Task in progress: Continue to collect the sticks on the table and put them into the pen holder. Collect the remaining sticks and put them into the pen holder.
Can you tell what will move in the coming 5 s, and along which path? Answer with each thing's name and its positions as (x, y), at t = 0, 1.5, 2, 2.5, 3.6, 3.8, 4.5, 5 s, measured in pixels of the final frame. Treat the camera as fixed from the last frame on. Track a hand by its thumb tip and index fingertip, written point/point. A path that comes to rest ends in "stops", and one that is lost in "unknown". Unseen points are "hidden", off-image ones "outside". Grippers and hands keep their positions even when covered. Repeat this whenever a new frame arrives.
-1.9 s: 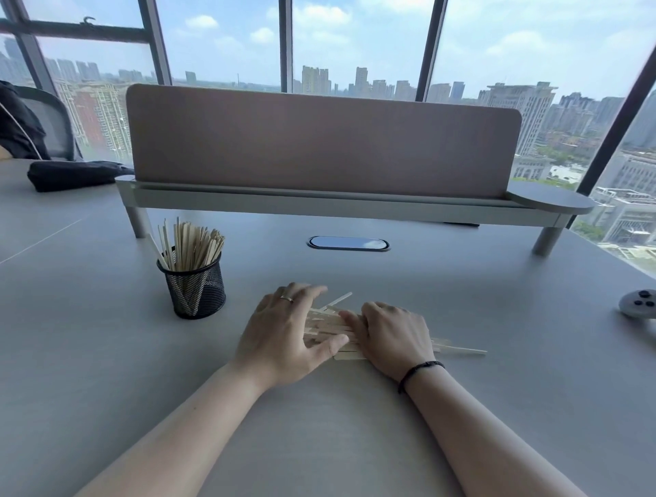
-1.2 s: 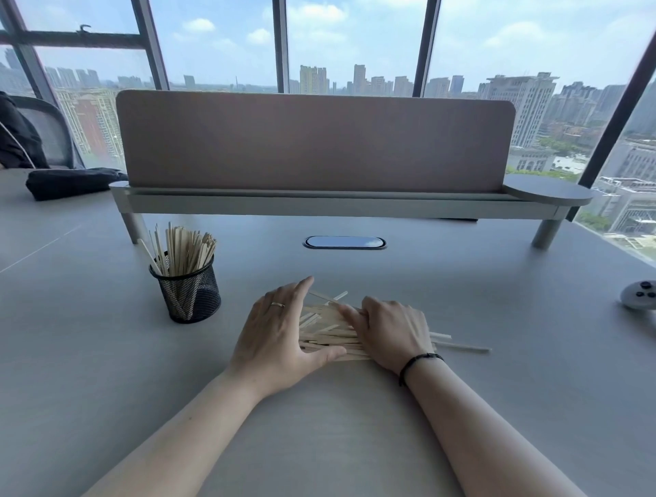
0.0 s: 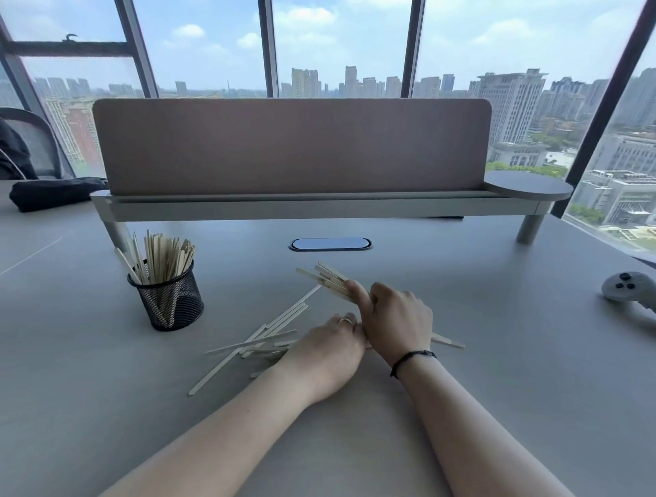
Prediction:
bundle of wooden sticks: (364, 299) (334, 272) (317, 276) (298, 321) (257, 305) (207, 256) (160, 255) hidden
bundle of wooden sticks: (313, 348) (237, 279) (229, 325) (219, 327) (181, 301) (107, 239) (106, 257) hidden
left hand: (348, 334)/(357, 327) (273, 249)/(256, 297) (278, 282)/(248, 320) (260, 281)/(241, 329) (218, 253)/(216, 305) (137, 185)/(134, 236) (111, 189)/(117, 194) (208, 279)/(199, 306)
right hand: (350, 284)/(383, 313) (306, 275)/(350, 297) (288, 264)/(309, 298) (280, 264)/(294, 306) (232, 265)/(251, 294) (184, 209)/(206, 238) (147, 209)/(154, 228) (217, 245)/(217, 221)

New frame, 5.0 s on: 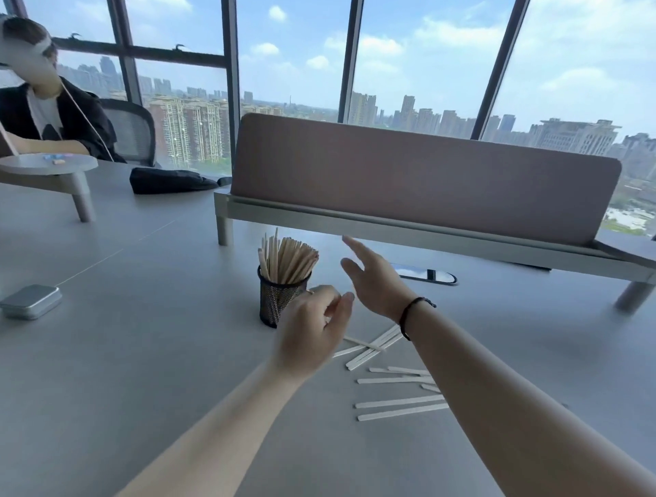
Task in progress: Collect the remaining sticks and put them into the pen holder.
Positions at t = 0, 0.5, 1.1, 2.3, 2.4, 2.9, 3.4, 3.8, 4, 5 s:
small bundle of wooden sticks: (410, 381) (451, 384) (442, 377) (428, 372) (427, 375) (430, 377) (427, 375) (421, 368) (420, 369) (404, 383)
thin bundle of wooden sticks: hidden (391, 368) (409, 374) (393, 369) (394, 371) (401, 374) (409, 374) (414, 369) (414, 370) (367, 316)
left hand: (347, 292)/(332, 316) (426, 391)/(387, 321) (431, 383)/(432, 351) (422, 380)/(392, 335) (426, 384)/(396, 334) (421, 384)/(402, 349) (438, 386)/(427, 358) (437, 372)/(427, 360) (431, 372)/(417, 369) (387, 308)/(371, 331)
right hand: (345, 260)/(343, 237) (462, 384)/(467, 346) (439, 387)/(442, 335) (440, 379)/(438, 359) (435, 385)/(436, 357) (472, 351)/(462, 340) (459, 323)/(435, 330) (433, 351)/(421, 351) (431, 354)/(422, 352) (410, 388)/(407, 364)

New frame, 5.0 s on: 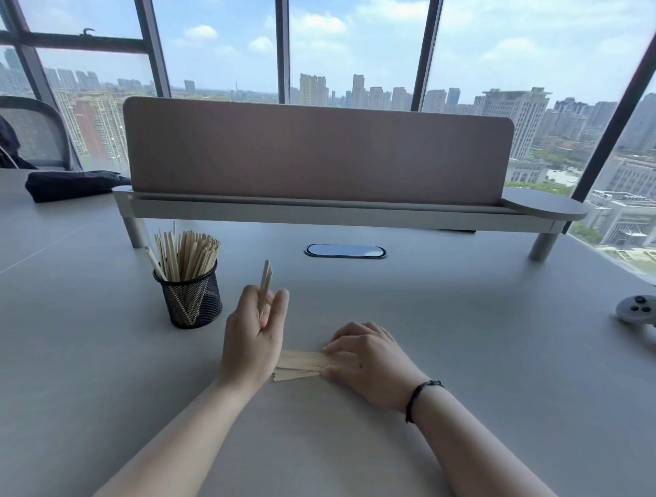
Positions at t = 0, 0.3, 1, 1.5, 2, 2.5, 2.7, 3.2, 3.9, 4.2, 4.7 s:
small bundle of wooden sticks: (321, 363) (329, 358) (372, 316) (376, 315) (376, 314) (378, 310) (388, 311) (375, 330) (330, 353) (249, 289) (195, 217)
thin bundle of wooden sticks: (262, 302) (265, 311) (306, 344) (324, 358) (328, 360) (322, 346) (295, 309) (263, 319) (245, 319) (146, 237) (151, 245)
left hand: (283, 291)/(269, 317) (286, 296)/(264, 325) (333, 360)/(326, 331) (336, 356)/(329, 350) (316, 353)/(330, 343) (307, 347)/(333, 333) (302, 306)/(303, 324) (300, 295)/(268, 337) (256, 268)/(243, 320) (142, 174)/(153, 245) (138, 186)/(147, 218)
right hand: (319, 367)/(321, 343) (329, 357)/(333, 351) (367, 316)/(377, 333) (365, 313)/(368, 331) (367, 314)/(363, 331) (368, 311)/(379, 336) (367, 304)/(388, 338) (356, 299)/(372, 335) (303, 300)/(338, 329) (237, 220)/(265, 266) (208, 164)/(209, 196)

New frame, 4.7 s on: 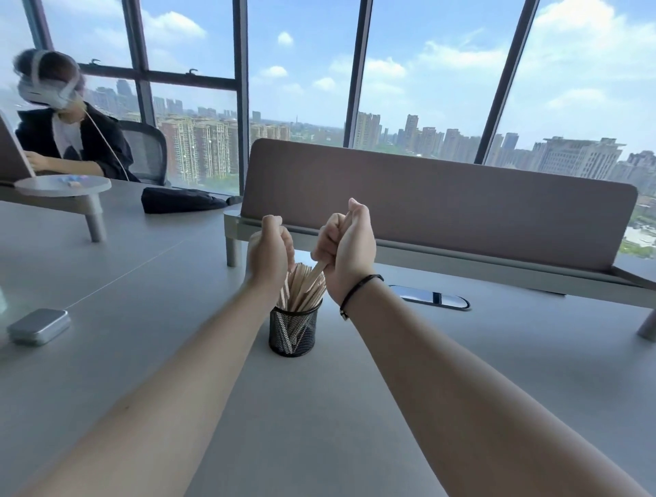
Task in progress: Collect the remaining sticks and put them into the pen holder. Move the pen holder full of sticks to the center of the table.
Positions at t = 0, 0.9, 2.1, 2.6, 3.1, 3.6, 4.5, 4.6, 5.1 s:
black mesh pen holder: (294, 327) (294, 327) (310, 344) (321, 349) (346, 341) (355, 338) (358, 287) stops
left hand: (280, 222)/(287, 252) (293, 246)/(299, 284) (333, 316)/(316, 307) (322, 346)/(317, 299) (364, 350)/(348, 313) (361, 355)/(351, 317) (348, 294)/(344, 279) (348, 294)/(344, 279) (354, 299)/(330, 273)
right hand: (345, 210)/(345, 239) (289, 255)/(294, 288) (308, 279)/(313, 287) (363, 288)/(336, 301) (368, 329)/(349, 329) (361, 357)/(373, 336) (366, 297)/(368, 292) (366, 297)/(366, 292) (367, 310)/(384, 297)

